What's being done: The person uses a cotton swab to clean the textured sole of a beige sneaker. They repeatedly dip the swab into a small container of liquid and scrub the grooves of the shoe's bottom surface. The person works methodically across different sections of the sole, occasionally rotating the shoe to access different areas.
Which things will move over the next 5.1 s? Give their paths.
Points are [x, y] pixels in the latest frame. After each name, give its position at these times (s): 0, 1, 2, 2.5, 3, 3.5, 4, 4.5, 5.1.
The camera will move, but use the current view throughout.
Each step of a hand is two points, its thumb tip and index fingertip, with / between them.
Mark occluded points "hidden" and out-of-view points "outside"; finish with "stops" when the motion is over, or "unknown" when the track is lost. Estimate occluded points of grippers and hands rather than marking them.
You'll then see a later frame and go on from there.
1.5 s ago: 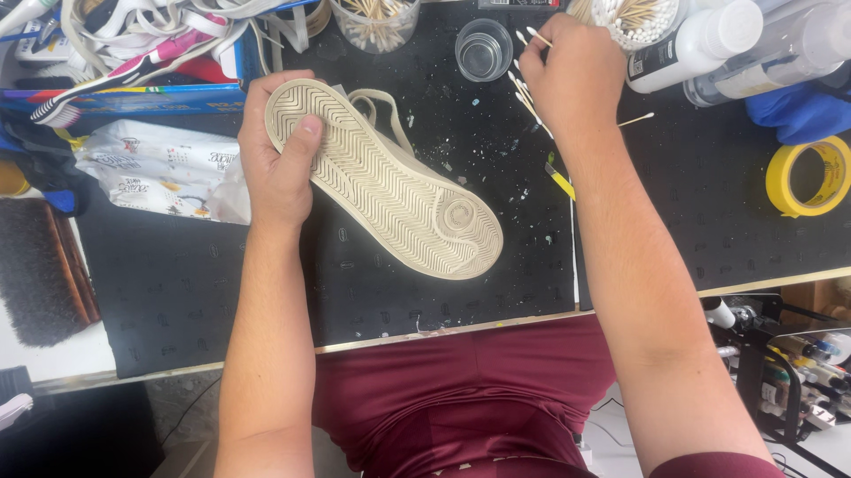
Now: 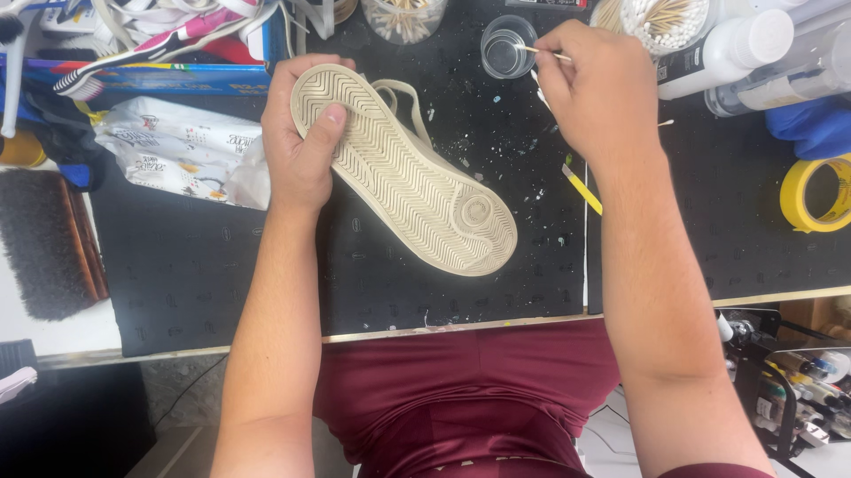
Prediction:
wooden cotton swab: [544, 52] [544, 76] [489, 199] [488, 202] [492, 193] [490, 194] [487, 201] [536, 78] [534, 83]
left hand: [338, 107]/[329, 66] [339, 111]/[331, 67] [335, 116]/[335, 61] [338, 115]/[337, 62] [340, 113]/[341, 62] [340, 114]/[339, 63] [338, 112]/[336, 59] [432, 165]/[425, 154] [454, 164]/[429, 152]
right hand: [548, 60]/[548, 51] [540, 82]/[535, 79] [478, 204]/[483, 198] [482, 201]/[485, 197] [483, 193]/[486, 188] [481, 197]/[484, 189] [478, 198]/[486, 195] [531, 85]/[536, 85] [526, 90]/[525, 90]

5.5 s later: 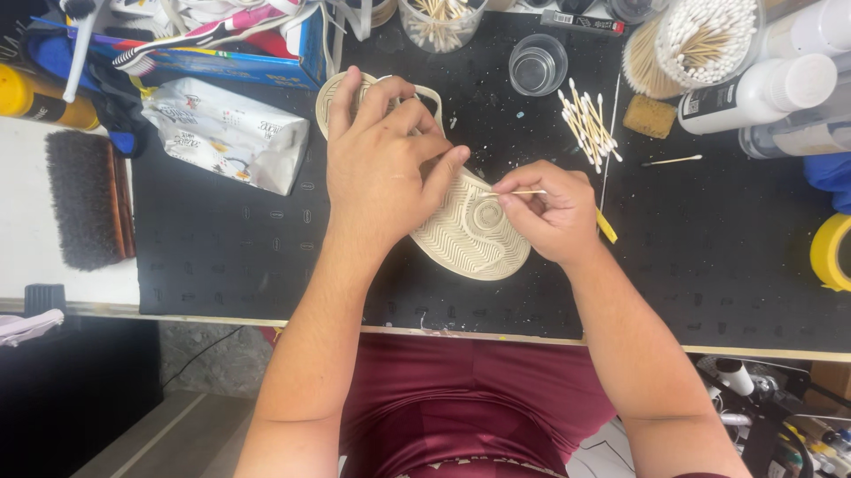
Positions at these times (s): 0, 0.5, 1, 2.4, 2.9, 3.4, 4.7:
wooden cotton swab: [513, 193] [498, 206] [499, 205] [511, 200] [506, 199] [512, 194] [496, 199]

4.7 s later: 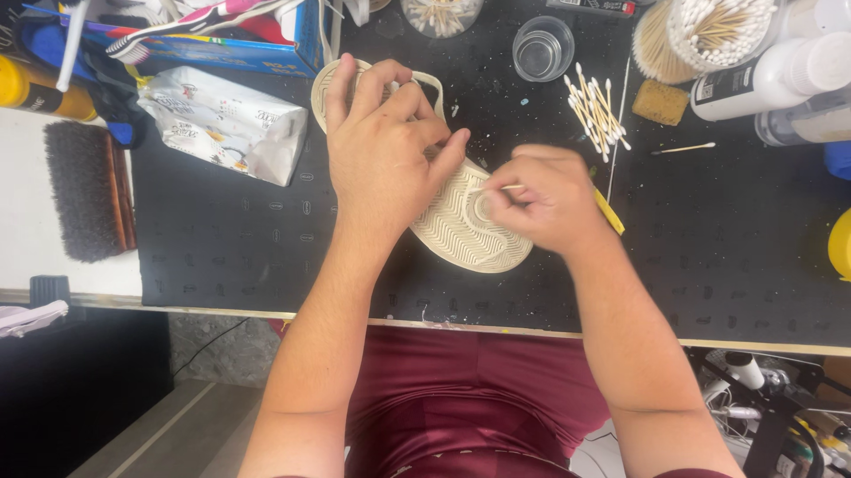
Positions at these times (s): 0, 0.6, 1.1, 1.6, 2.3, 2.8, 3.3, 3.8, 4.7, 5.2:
wooden cotton swab: [499, 187] [510, 178] [509, 183] [547, 139] [573, 64] [518, 193] [507, 194] [499, 210] stops
right hand: [495, 191]/[497, 187] [505, 180]/[506, 174] [503, 191]/[504, 178] [540, 142]/[538, 136] [561, 68]/[579, 68] [522, 204]/[520, 191] [496, 202]/[500, 190] [496, 205]/[495, 198] stops

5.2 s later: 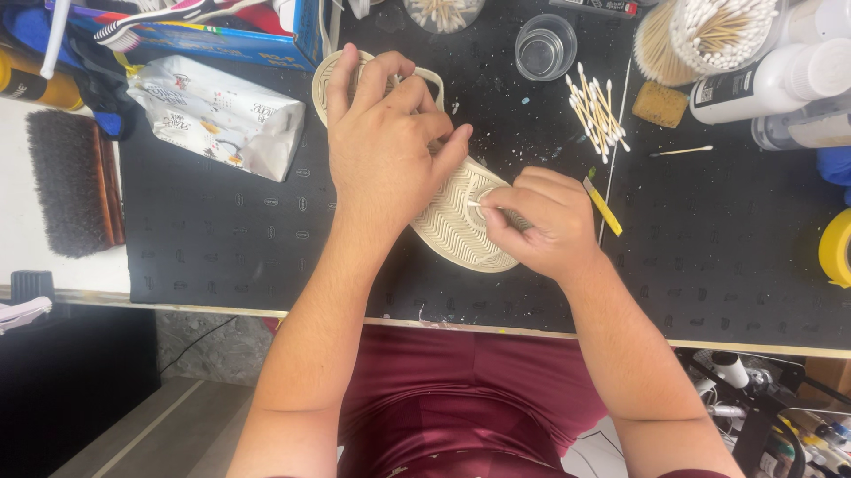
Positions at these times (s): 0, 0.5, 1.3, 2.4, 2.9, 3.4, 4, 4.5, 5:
wooden cotton swab: [497, 206] [500, 195] [506, 189] [491, 198] [492, 205] [495, 210] [496, 206] [566, 56] [585, 63]
right hand: [491, 200]/[492, 195] [493, 194]/[495, 189] [498, 192]/[500, 182] [491, 196]/[496, 186] [488, 205]/[491, 194] [486, 210]/[491, 202] [490, 214]/[492, 202] [565, 57]/[569, 62] [566, 70]/[572, 69]

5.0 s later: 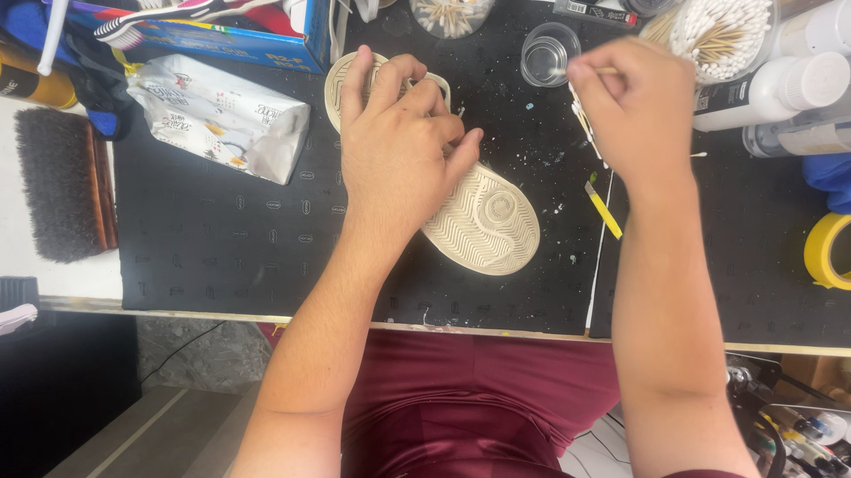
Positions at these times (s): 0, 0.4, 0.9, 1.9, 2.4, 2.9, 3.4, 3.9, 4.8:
wooden cotton swab: [590, 72] [525, 211] [514, 219] [513, 214] [506, 203] [513, 220] [510, 203] [513, 220] [508, 204]
right hand: [572, 78]/[577, 77] [518, 215]/[514, 210] [497, 229]/[507, 217] [489, 214]/[501, 212] [489, 207]/[500, 205] [490, 217]/[500, 214] [489, 212]/[501, 209] [490, 219]/[502, 215] [487, 213]/[500, 209]

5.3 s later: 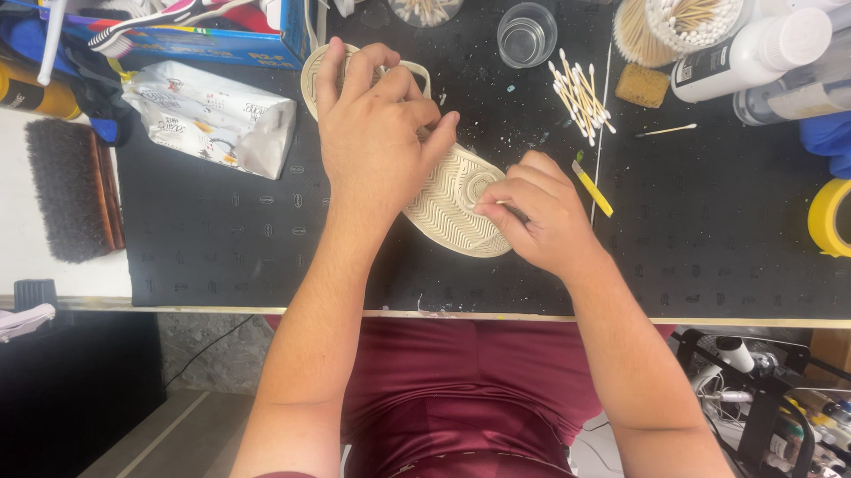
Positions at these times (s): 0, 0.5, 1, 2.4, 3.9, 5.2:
left hand: [451, 118]/[430, 123] [447, 118]/[431, 121] [452, 118]/[431, 120] [452, 116]/[431, 121] [451, 117]/[433, 119] [343, 92]/[328, 32]
right hand: [478, 212]/[491, 204] [481, 212]/[493, 204] [501, 220]/[496, 209] [492, 222]/[485, 210] [491, 186]/[488, 176] outside

